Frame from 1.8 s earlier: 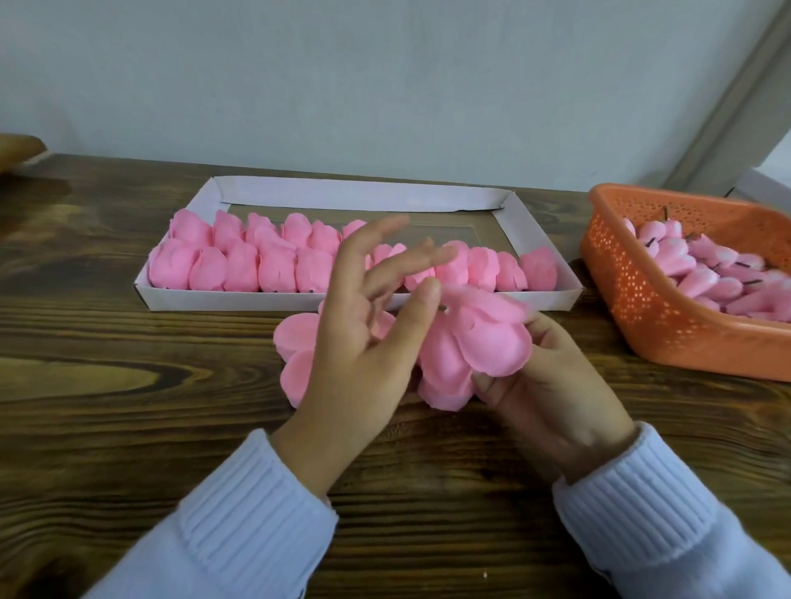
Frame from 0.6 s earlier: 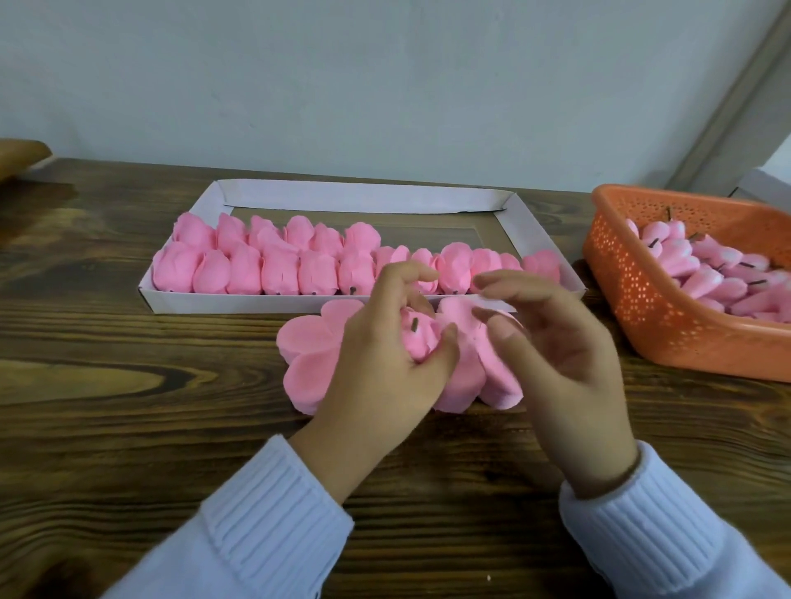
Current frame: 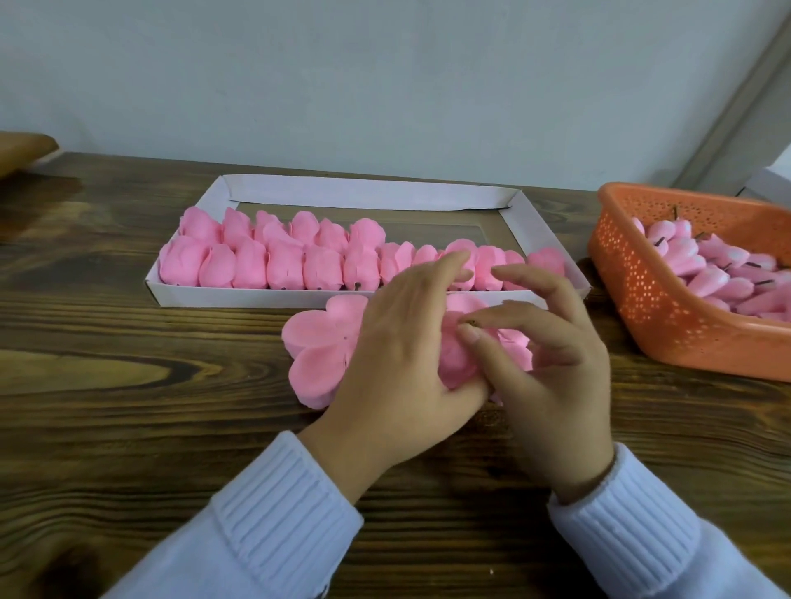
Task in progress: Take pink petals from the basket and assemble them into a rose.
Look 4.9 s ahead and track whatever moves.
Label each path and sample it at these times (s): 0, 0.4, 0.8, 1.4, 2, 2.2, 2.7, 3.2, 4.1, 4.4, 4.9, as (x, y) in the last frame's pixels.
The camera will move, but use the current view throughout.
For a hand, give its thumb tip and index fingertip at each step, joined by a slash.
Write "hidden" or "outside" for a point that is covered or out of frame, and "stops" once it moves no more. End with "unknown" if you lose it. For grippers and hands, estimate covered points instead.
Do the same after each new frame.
pink artificial rose: (455, 351) (455, 350) (456, 339) (554, 321) (534, 328) (530, 329) stops
pink five-lobed petal sheet: (334, 340) (334, 340) (334, 340) (334, 340) (334, 340) (334, 340) (334, 340) (334, 340) (334, 340) (361, 341) (366, 340)
left hand: (497, 354)/(477, 247) (491, 360)/(483, 267) (499, 357)/(470, 257) (486, 358)/(488, 263) (336, 299)/(336, 288) (345, 295)/(337, 289) (338, 297)/(336, 291) (333, 296)/(338, 297) (333, 299)/(343, 285) (344, 292)/(352, 290) (360, 278)/(357, 286)
right hand: (457, 324)/(467, 314) (475, 336)/(473, 329) (477, 330)/(464, 272) (523, 302)/(523, 309) (479, 331)/(491, 318) (476, 333)/(488, 321) stops

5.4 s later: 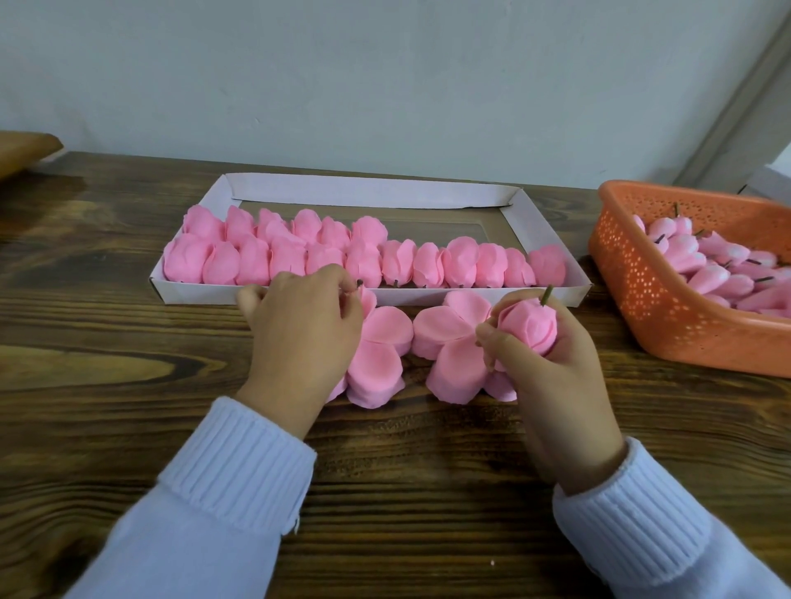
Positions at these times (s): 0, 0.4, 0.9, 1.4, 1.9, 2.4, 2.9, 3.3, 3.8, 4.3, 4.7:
pink artificial rose: (526, 327) (529, 328) (529, 328) (504, 349) (484, 373) (507, 345) (491, 354) (513, 352) (472, 368) (483, 368) (475, 360)
pink five-lobed petal sheet: (370, 333) (372, 336) (363, 331) (411, 334) (408, 338) (446, 295) (447, 309) (422, 295) (475, 312) (488, 337) (476, 352)
left hand: (347, 280)/(353, 282) (363, 279)/(349, 298) (342, 278)/(338, 293) (403, 261)/(398, 290) (419, 283)/(412, 294) (397, 260)/(444, 278) (444, 316)/(477, 310) (424, 294)/(434, 291) (457, 314)/(476, 342) (465, 349)/(510, 299) (462, 294)/(473, 291)
right hand: (476, 331)/(484, 319) (476, 331)/(486, 323) (476, 330)/(486, 321) (453, 369)/(448, 341) (443, 402)/(423, 374) (461, 359)/(446, 292) (442, 363)/(436, 311) (457, 363)/(462, 345) (432, 378)/(443, 389) (439, 371)/(455, 398) (426, 418)/(442, 360)

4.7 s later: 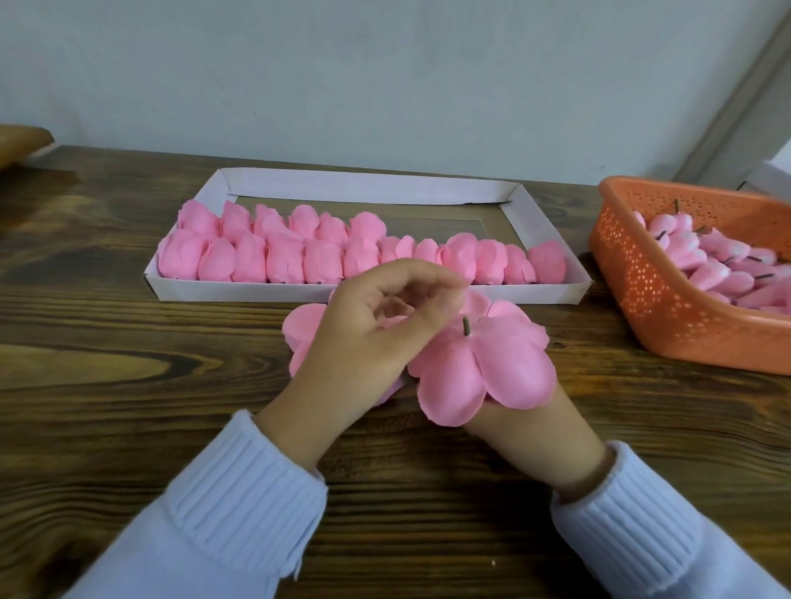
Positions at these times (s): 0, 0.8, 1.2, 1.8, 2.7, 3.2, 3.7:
pink artificial rose: (476, 358) (443, 331) (452, 347) (451, 342) (460, 373) (473, 357) (470, 357)
pink five-lobed petal sheet: (477, 351) (458, 326) (476, 362) hidden hidden hidden hidden
left hand: (463, 292)/(474, 289) (438, 286)/(444, 285) (477, 315)/(479, 316) (482, 347)/(483, 284) (492, 372)/(515, 265) (498, 379)/(500, 268) (492, 380)/(479, 250)
right hand: (426, 417)/(442, 359) (481, 371)/(411, 307) (456, 354)/(402, 324) (481, 355)/(403, 304) (448, 352)/(447, 339) (494, 325)/(499, 330) (466, 341)/(447, 315)

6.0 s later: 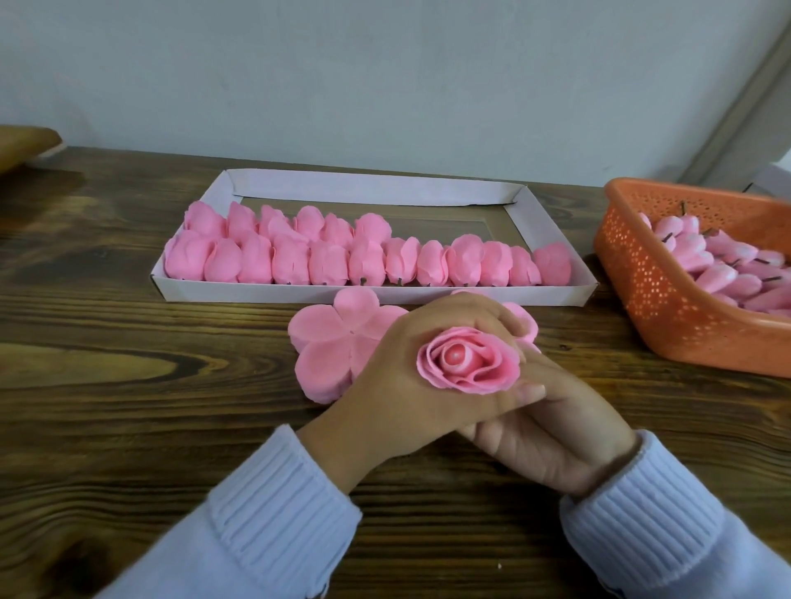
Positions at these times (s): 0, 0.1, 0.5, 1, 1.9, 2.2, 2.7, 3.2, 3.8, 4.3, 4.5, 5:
pink artificial rose: (467, 361) (453, 345) (466, 353) (446, 329) (455, 318) (452, 315) (452, 327) (428, 314) (434, 320) (437, 324) (452, 334) (440, 323)
left hand: (530, 393)/(526, 348) (527, 375)/(517, 339) (533, 395)/(528, 345) (525, 349)/(508, 326) (527, 359)/(515, 315) (521, 360)/(507, 316) (525, 370)/(528, 351) (491, 332)/(487, 345) (500, 349)/(505, 340) (485, 350)/(491, 345) (503, 368)/(503, 345) (507, 330)/(495, 324)

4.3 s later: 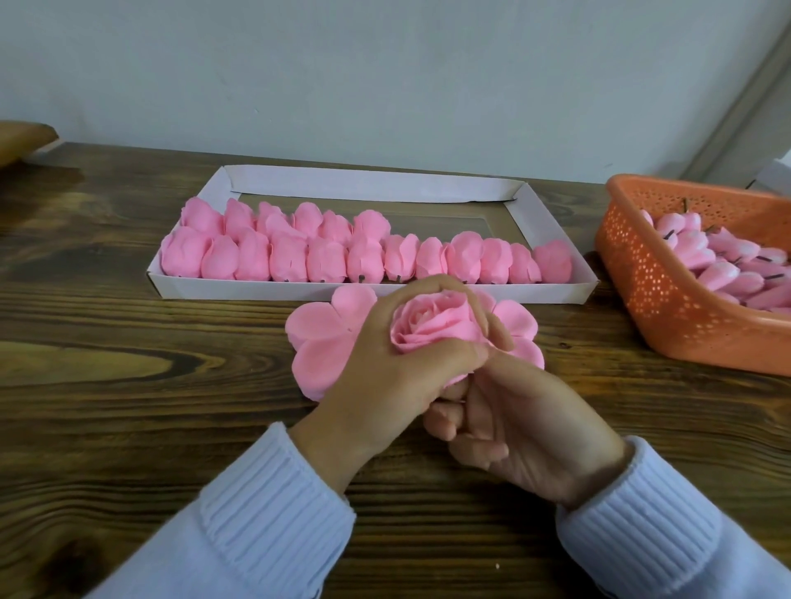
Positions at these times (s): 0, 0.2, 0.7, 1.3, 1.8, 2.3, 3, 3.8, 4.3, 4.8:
pink artificial rose: (435, 322) (450, 333) (438, 321) (454, 327) (463, 328) (460, 319) (457, 330) (448, 326) stops
left hand: (483, 348)/(490, 343) (502, 367)/(503, 343) (506, 328)/(494, 322) (502, 352)/(497, 297) (497, 362)/(500, 295) (508, 353)/(490, 287) (505, 354)/(496, 326) (511, 350)/(501, 292) (502, 352)/(499, 261) (523, 357)/(516, 331)
right hand: (452, 333)/(411, 367) (454, 344)/(421, 339) (467, 333)/(424, 308) (493, 323)/(482, 306) (483, 337)/(468, 306) (501, 340)/(495, 317) (499, 330)/(517, 294) (446, 362)/(452, 404) (465, 350)/(423, 354) (461, 350)/(409, 309)

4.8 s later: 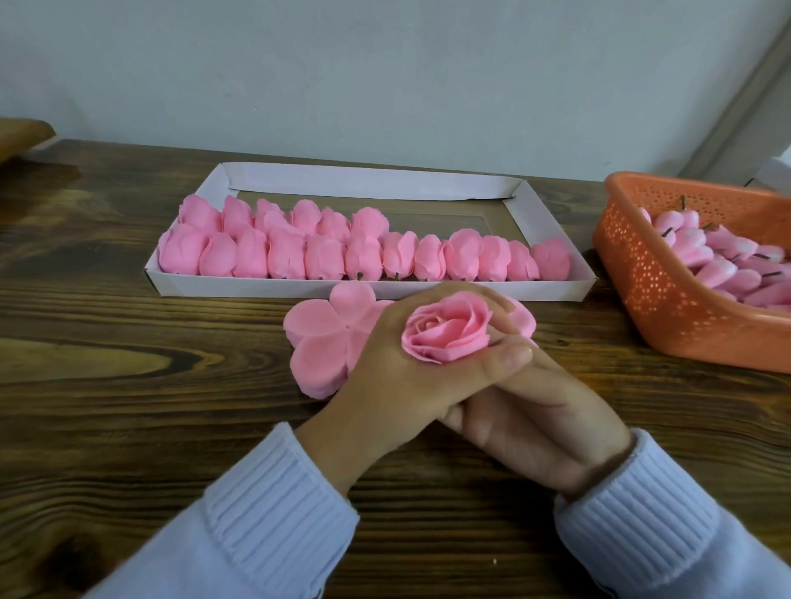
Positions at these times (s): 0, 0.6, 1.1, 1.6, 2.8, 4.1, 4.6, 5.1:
pink artificial rose: (447, 329) (449, 336) (441, 331) (446, 337) (445, 342) (444, 342) (451, 324) (450, 283)
left hand: (520, 354)/(514, 327) (520, 355)/(531, 328) (508, 337)/(528, 333) (516, 346)/(530, 321) (515, 351)/(531, 332) (509, 346)/(527, 339) (506, 331)/(504, 288) (454, 276)/(456, 246)
right hand: (459, 347)/(407, 307) (482, 330)/(416, 312) (479, 325)/(410, 319) (470, 318)/(414, 310) (452, 352)/(408, 326) (459, 341)/(419, 324) (472, 334)/(420, 303) (478, 340)/(465, 288)

